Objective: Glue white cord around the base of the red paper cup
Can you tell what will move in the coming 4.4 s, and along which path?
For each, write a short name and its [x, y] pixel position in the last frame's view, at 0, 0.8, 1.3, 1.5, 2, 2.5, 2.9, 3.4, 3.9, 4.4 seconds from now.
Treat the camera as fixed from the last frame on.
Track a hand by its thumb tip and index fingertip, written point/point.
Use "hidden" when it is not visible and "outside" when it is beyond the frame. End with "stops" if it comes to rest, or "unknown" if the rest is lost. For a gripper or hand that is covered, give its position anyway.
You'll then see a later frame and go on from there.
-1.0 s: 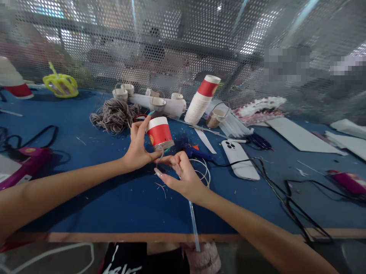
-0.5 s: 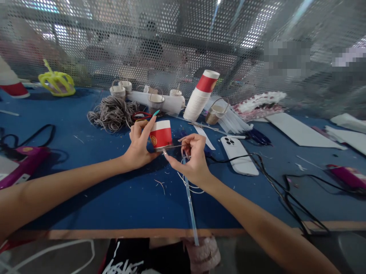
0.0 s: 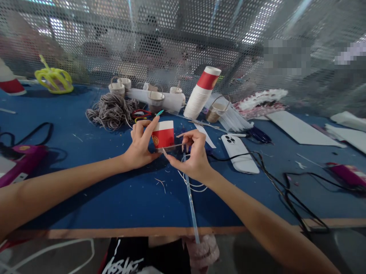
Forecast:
right hand: [167, 153]/[183, 137] [171, 150]/[186, 135] [168, 152]/[186, 134] [167, 153]/[183, 134] [173, 149]/[185, 132] [174, 152]/[185, 133] [174, 152]/[186, 131] [179, 152]/[186, 131] [179, 148]/[186, 130] [180, 151]/[186, 132]

